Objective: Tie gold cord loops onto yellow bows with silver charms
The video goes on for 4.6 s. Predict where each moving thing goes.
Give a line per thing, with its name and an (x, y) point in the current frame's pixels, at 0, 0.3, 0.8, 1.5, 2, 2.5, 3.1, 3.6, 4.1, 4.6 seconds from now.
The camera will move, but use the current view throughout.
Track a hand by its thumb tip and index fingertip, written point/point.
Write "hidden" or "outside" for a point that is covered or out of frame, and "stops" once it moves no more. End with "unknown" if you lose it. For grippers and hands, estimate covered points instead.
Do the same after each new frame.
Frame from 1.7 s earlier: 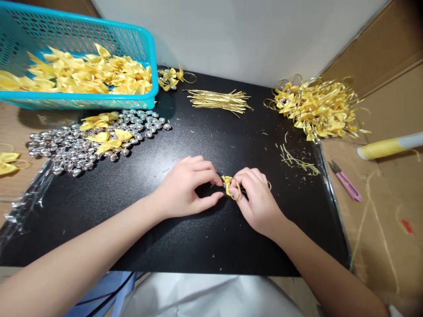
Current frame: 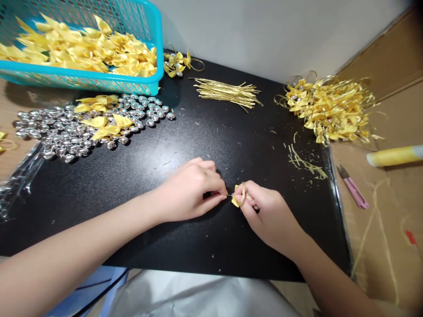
left hand: (224, 194)/(223, 201) (224, 196)/(223, 204) (224, 195)/(223, 202) (226, 196)/(226, 201) (226, 197)/(226, 202) (227, 197)/(229, 203) (226, 197)/(229, 202) (231, 201)/(236, 203) (242, 202)/(242, 195) (234, 194)/(238, 192)

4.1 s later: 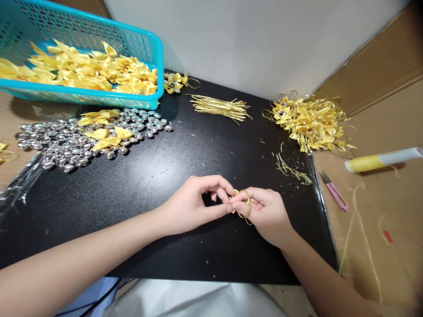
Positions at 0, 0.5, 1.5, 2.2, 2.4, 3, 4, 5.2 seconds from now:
yellow bow with silver charm and gold loop: (235, 201) (229, 197) (229, 195) (227, 195) (228, 195) (228, 196) (228, 203) (228, 196)
needle with yellow thread: (222, 201) (217, 197) (220, 198) (234, 199) (235, 199) (237, 200) (238, 207) hidden
left hand: (235, 207)/(234, 200) (227, 200)/(231, 198) (222, 198)/(228, 203) (222, 198)/(227, 201) (221, 199)/(227, 202) (222, 200)/(228, 204) (222, 205)/(227, 211) (220, 204)/(221, 212)
right hand: (230, 202)/(232, 212) (235, 198)/(236, 204) (234, 199)/(239, 210) (241, 188)/(251, 203) (242, 184)/(253, 200) (230, 203)/(246, 199) (232, 207)/(248, 219) (227, 202)/(249, 216)

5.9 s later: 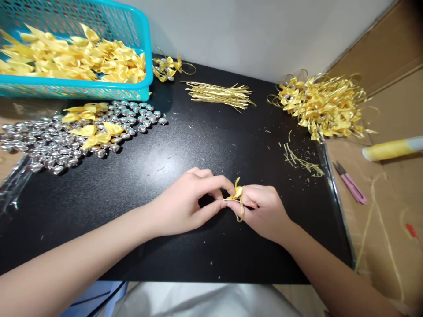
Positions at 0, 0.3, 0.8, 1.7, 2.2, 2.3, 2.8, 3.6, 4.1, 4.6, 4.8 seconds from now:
yellow bow with silver charm and gold loop: (237, 194) (235, 192) (236, 193) (238, 193) (220, 173) (217, 170) (219, 169) (220, 183) (219, 186) (216, 182) (216, 172)
needle with yellow thread: hidden hidden hidden (255, 197) (272, 175) (281, 166) (307, 164) (380, 184) (378, 179) (389, 176) (414, 170)
left hand: (225, 203)/(232, 199) (223, 186)/(232, 183) (225, 194)/(232, 189) (233, 195)/(228, 202) (227, 175)/(209, 175) (225, 174)/(206, 169) (220, 171)/(218, 168) (221, 187)/(221, 188) (222, 189)/(221, 188) (222, 184)/(219, 184) (220, 168)/(216, 171)
right hand: (230, 199)/(261, 210) (228, 199)/(259, 209) (231, 201)/(261, 210) (262, 196)/(280, 215) (392, 150)/(363, 181) (414, 148)/(376, 178) outside unknown

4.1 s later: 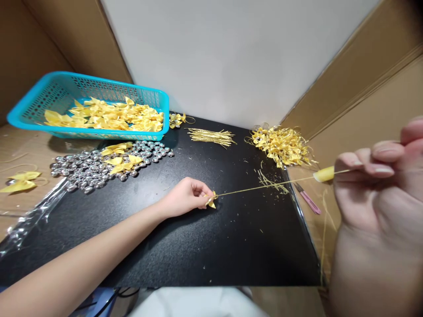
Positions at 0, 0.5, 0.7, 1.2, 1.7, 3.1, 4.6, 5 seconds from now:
yellow bow with silver charm and gold loop: (211, 200) (209, 197) (209, 190) (225, 173) stops
needle with yellow thread: (284, 183) (286, 181) (290, 177) (279, 176) (230, 176) (234, 184) (229, 184) (229, 185)
left hand: (214, 202)/(213, 203) (213, 199)/(211, 200) (212, 187)/(209, 190) (256, 195)/(254, 182) (218, 159)/(228, 159) (234, 185)/(232, 201) (227, 177)/(228, 188) (227, 175)/(227, 189)
right hand: (419, 135)/(406, 134) (385, 141)/(392, 140) (371, 153)/(369, 144) (319, 170)/(321, 157) (235, 195)/(231, 192) (234, 183)/(232, 183) (229, 194)/(228, 181) (230, 185)/(225, 186)

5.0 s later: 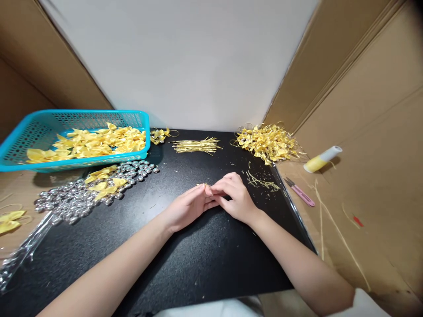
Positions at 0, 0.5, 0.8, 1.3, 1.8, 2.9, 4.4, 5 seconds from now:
yellow bow with silver charm and gold loop: (197, 184) (197, 184) (197, 184) (197, 184) (197, 184) (197, 184) (208, 184) (207, 181)
needle with yellow thread: (211, 193) (212, 198) (213, 196) (213, 193) (214, 181) (215, 172) (218, 160) (219, 159)
left hand: (206, 184)/(208, 198) (213, 195)/(208, 213) (213, 196)/(207, 217) (209, 194)/(210, 211) (203, 203)/(203, 171) (186, 183)/(189, 179) (213, 186)/(212, 188) (209, 183)/(209, 186)
right hand: (215, 193)/(210, 195) (215, 205)/(210, 188) (211, 203)/(216, 197) (211, 196)/(210, 200) (224, 185)/(224, 188) (222, 171)/(224, 174) (222, 150)/(227, 152) (225, 147)/(230, 149)

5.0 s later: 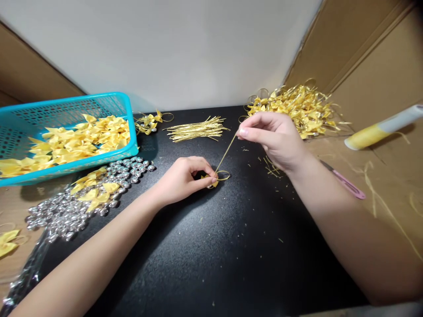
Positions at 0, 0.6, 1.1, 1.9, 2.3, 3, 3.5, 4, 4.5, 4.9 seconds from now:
needle with yellow thread: (227, 151) (234, 147) (240, 142) (231, 152) (231, 144) stops
left hand: (217, 180)/(217, 183) (220, 176)/(219, 180) (218, 177)/(216, 182) (211, 167)/(211, 165) (211, 172)/(212, 176) (211, 177)/(212, 176) (211, 179)/(213, 177) (214, 181)/(217, 177) (212, 177)/(213, 178) (216, 178)/(217, 176)
right hand: (235, 132)/(241, 133) (252, 105)/(258, 118) (273, 90)/(269, 104) (235, 135)/(237, 138) (225, 158)/(223, 155) (218, 174)/(215, 172) (218, 172)/(218, 175) (221, 173)/(221, 178) (225, 176)/(225, 183) (223, 173)/(223, 180)

